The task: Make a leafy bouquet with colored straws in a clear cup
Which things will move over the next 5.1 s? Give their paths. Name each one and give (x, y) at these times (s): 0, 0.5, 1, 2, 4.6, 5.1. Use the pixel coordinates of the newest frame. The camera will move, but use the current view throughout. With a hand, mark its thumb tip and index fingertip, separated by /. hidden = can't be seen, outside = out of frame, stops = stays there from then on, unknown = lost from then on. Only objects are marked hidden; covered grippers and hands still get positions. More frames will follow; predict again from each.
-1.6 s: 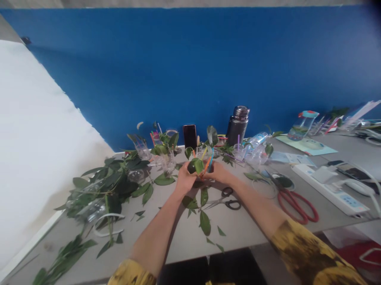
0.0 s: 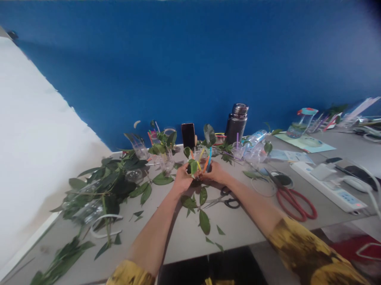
left hand: (204, 173)/(197, 169) (205, 172)/(199, 169) (202, 172)/(195, 164) (200, 174)/(196, 167) (202, 139)/(200, 135) (204, 137)/(199, 135)

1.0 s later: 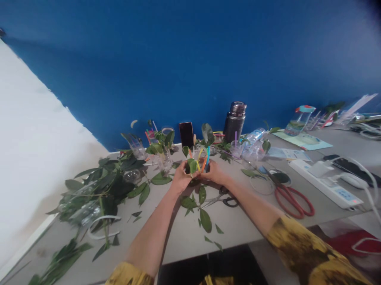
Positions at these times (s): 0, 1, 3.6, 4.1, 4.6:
left hand: (200, 171)/(193, 163) (198, 173)/(194, 166) (200, 138)/(197, 134) (201, 137)/(196, 134) (189, 174)/(188, 168)

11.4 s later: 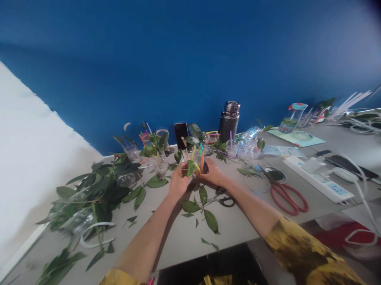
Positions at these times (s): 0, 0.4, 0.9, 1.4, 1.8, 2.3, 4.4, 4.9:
right hand: (198, 175)/(199, 166) (198, 176)/(198, 166) (200, 176)/(198, 166) (201, 176)/(197, 170) (202, 177)/(199, 171) (202, 177)/(197, 169) (203, 164)/(205, 164) (199, 164)/(202, 166)

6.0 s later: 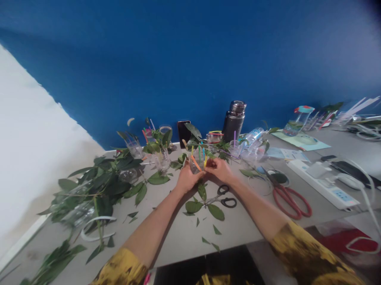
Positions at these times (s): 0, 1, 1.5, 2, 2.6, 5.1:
right hand: (204, 169)/(206, 166) (204, 175)/(202, 166) (201, 174)/(201, 167) (203, 177)/(203, 168) (208, 174)/(206, 169) (200, 158)/(205, 164)

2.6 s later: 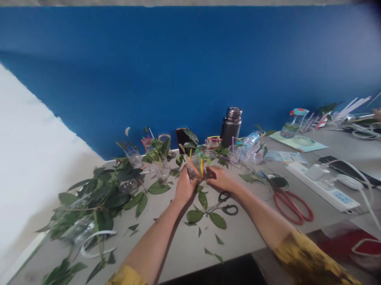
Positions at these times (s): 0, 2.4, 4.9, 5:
right hand: (209, 181)/(207, 176) (200, 166)/(205, 171) stops

